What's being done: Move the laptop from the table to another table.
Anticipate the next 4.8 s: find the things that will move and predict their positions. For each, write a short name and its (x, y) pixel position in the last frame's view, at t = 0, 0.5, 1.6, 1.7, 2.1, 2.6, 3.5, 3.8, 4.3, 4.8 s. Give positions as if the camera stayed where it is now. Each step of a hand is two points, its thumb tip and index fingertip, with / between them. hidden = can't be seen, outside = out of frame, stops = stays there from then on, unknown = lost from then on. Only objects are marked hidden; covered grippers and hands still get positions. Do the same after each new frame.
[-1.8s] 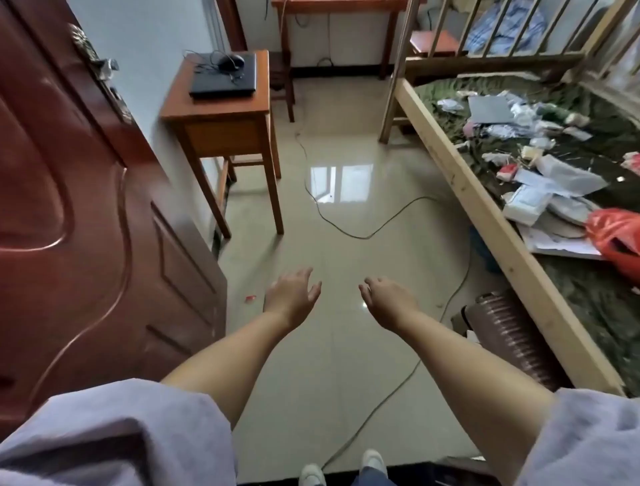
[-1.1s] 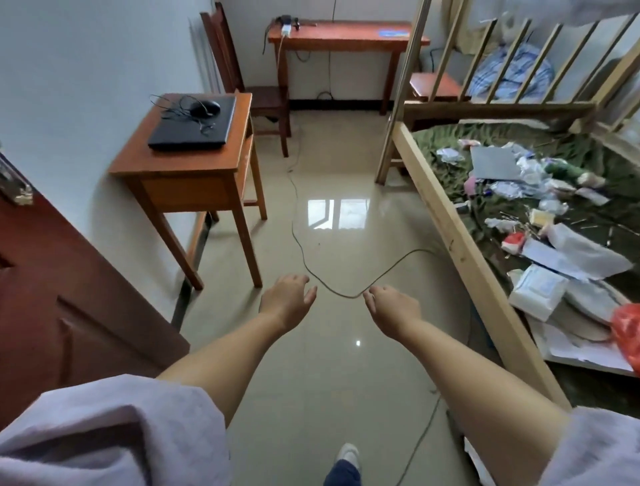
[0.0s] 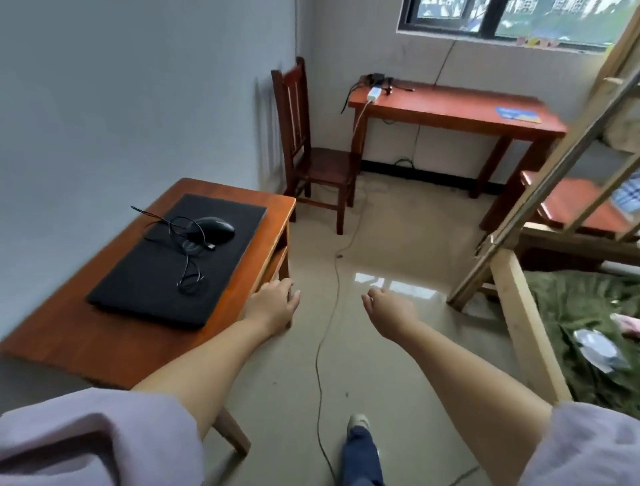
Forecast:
black Dell laptop: (182, 259) (182, 259) (199, 255) (199, 253) (208, 225) (314, 174) (440, 143) (448, 120) (461, 104) (452, 100)
black wired mouse: (210, 230) (210, 230) (214, 246) (214, 244) (226, 223) (330, 184) (454, 155) (461, 133) (470, 113) (461, 110)
mouse cable with USB plug: (208, 246) hidden (211, 250) (210, 248) (218, 220) (320, 163) (447, 130) (454, 107) (467, 91) (457, 89)
left hand: (298, 288)/(293, 287) (234, 228)/(225, 231) (125, 308)/(142, 336) (122, 306)/(151, 328) (122, 254)/(143, 279) (253, 162)/(250, 185) (401, 126)/(391, 141) (414, 103)/(406, 117) (426, 93)/(420, 105) (421, 91)/(418, 100)
right hand: (373, 302)/(369, 300) (302, 212)/(299, 213) (214, 204)/(227, 209) (213, 202)/(227, 211) (240, 183)/(247, 198) (362, 158)/(362, 176) (490, 138)/(488, 155) (495, 120)/(491, 135) (498, 99)/(496, 112) (485, 98)/(483, 111)

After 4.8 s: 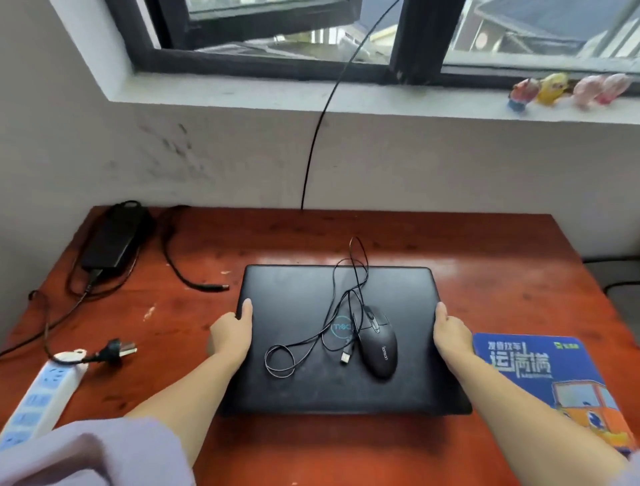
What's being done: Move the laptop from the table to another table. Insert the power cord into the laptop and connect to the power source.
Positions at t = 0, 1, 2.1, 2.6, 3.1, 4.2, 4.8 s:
black Dell laptop: (343, 338) (349, 320) (342, 315) (337, 306) (336, 304) (343, 315) (310, 317)
black wired mouse: (377, 344) (387, 314) hidden hidden hidden hidden hidden
black charger cord with barrel connector: (212, 288) (212, 288) (239, 273) (246, 257) (255, 246) (257, 271) (245, 266)
mouse cable with USB plug: (346, 355) (356, 331) hidden (350, 326) stops
left hand: (245, 301)/(240, 331) (261, 293)/(247, 311) (235, 275)/(238, 271) (241, 255)/(249, 252) (249, 241)/(259, 241) (255, 266)/(252, 261) (154, 344)/(158, 342)
right hand: (441, 305)/(440, 332) (441, 271)/(444, 270) (256, 246)/(275, 265) (269, 230)/(283, 250) (276, 219)/(288, 235) (269, 253)/(275, 255) (179, 307)/(175, 310)

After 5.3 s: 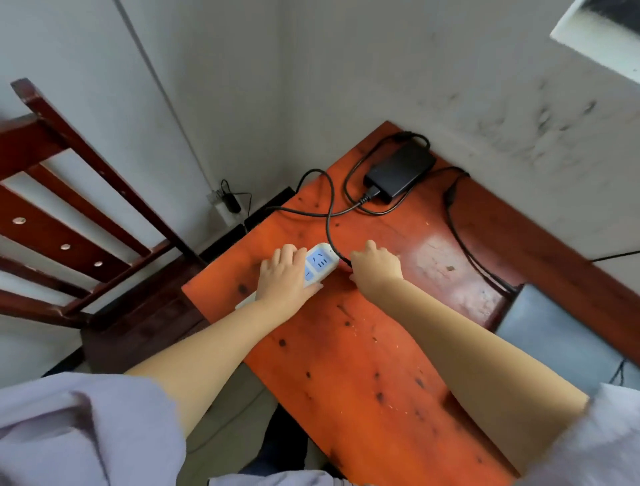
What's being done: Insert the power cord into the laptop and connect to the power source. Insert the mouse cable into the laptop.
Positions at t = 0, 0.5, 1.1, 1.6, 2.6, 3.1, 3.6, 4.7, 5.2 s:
black power cord with mains plug: (355, 266) (325, 249) (319, 254) (319, 254) (318, 257) (317, 256) (317, 256) hidden hidden
mouse cable with USB plug: (620, 467) (620, 467) (620, 467) (620, 467) (620, 467) (620, 467) (620, 467) outside outside
left hand: (320, 282)/(303, 252) (320, 280)/(303, 247) (319, 279)/(301, 247) (317, 280)/(302, 248) (317, 282)/(303, 250) (420, 290)/(423, 274) (567, 433)/(567, 402) outside outside
right hand: (358, 274)/(356, 260) (332, 246)/(323, 241) (321, 250)/(324, 245) (322, 251)/(321, 243) (322, 256)/(323, 250) (456, 319)/(463, 294) outside outside outside

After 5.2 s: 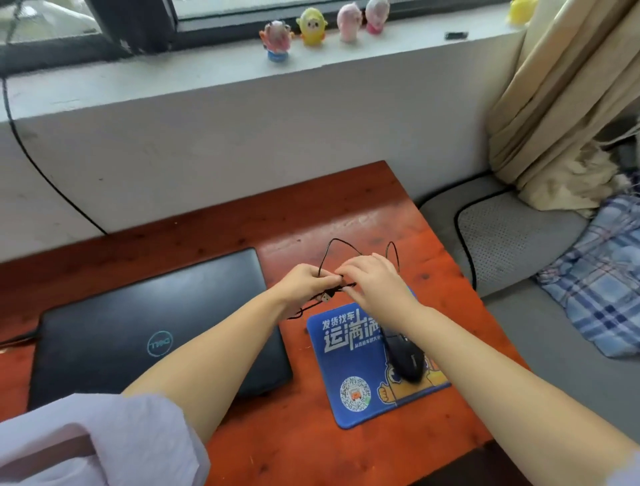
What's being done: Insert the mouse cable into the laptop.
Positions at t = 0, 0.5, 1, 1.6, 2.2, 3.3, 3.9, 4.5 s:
black Dell laptop: (158, 341) (158, 341) (163, 355) (169, 347) (168, 348) (170, 346) (169, 348) (173, 350)
mouse cable with USB plug: (330, 293) (318, 220) (274, 250) (255, 257) (254, 256) (256, 248) (252, 251) (258, 258)
left hand: (341, 278)/(346, 288) (248, 239)/(248, 237) (253, 245)/(243, 260) (236, 225)/(225, 238) (237, 226)/(226, 239) (233, 223)/(222, 236) (232, 221)/(226, 238) (241, 228)/(233, 244)
right hand: (345, 284)/(338, 270) (329, 220)/(328, 219) (283, 247)/(280, 256) (256, 247)/(258, 262) (253, 246)/(257, 261) (256, 248)/(254, 246) (247, 240)/(259, 262) (250, 248)/(266, 265)

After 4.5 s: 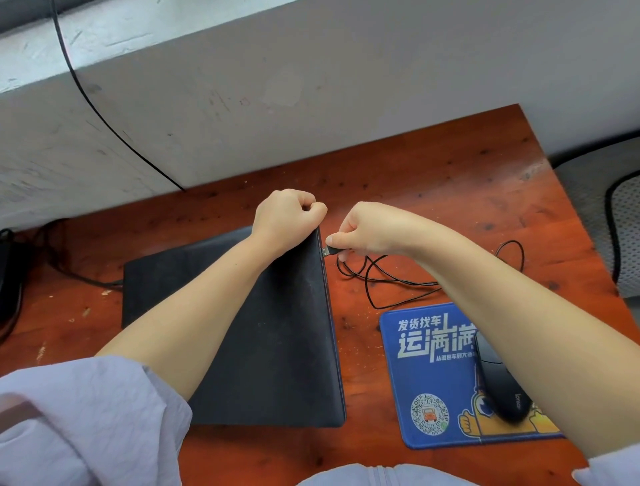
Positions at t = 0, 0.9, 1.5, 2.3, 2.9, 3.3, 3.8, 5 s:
black Dell laptop: (240, 327) (236, 325) (235, 326) (236, 324) (235, 325) (234, 323) (220, 334) (221, 331)
mouse cable with USB plug: (332, 250) (327, 246) (327, 243) (328, 244) (326, 242) (312, 235) (300, 231) (294, 231)
left hand: (314, 205)/(304, 224) (308, 201)/(293, 218) (304, 198)/(288, 215) (303, 197)/(287, 213) (302, 200)/(289, 215) (288, 194)/(274, 209) (262, 184)/(251, 205) (269, 185)/(256, 206)
right hand: (323, 234)/(341, 258) (320, 227)/(333, 255) (329, 245)/(320, 241) (326, 249)/(320, 242) (326, 247)/(320, 239) (309, 242)/(302, 233) (294, 240)/(288, 231) (286, 240)/(277, 230)

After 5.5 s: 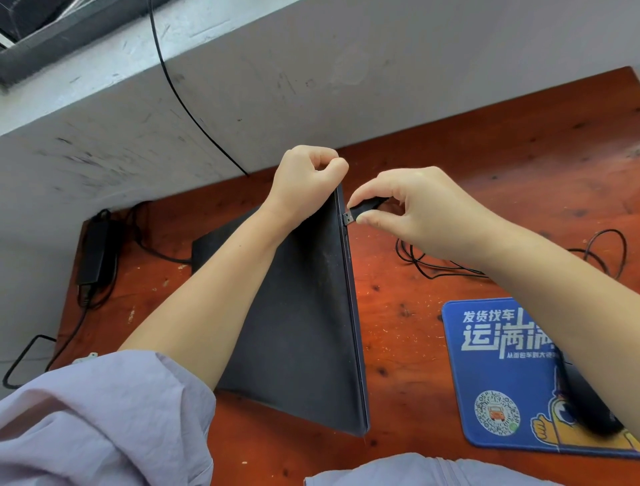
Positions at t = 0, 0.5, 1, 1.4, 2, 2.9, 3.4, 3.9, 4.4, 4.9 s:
black Dell laptop: (283, 306) (283, 304) (283, 307) (284, 307) (288, 310) (269, 321) (272, 317) (260, 321) (264, 323) (255, 328)
mouse cable with USB plug: (360, 210) (359, 212) (362, 217) (359, 220) (366, 227) (342, 211) (334, 212) (324, 220) (330, 227) (338, 222)
left hand: (335, 166)/(323, 186) (335, 165)/(322, 184) (336, 168)/(323, 188) (337, 168)/(325, 187) (348, 173)/(336, 191) (310, 165)/(302, 187) (311, 162)/(304, 186) (302, 170)/(299, 194) (311, 173)/(302, 196) (299, 173)/(294, 196)
right hand: (356, 215)/(345, 203) (356, 217)/(348, 205) (362, 198)/(399, 237) (353, 199)/(396, 234) (357, 209)/(389, 240) (340, 217)/(324, 205) (327, 217)/(317, 204) (317, 225)/(305, 211) (328, 237)/(317, 219) (333, 227)/(320, 212)

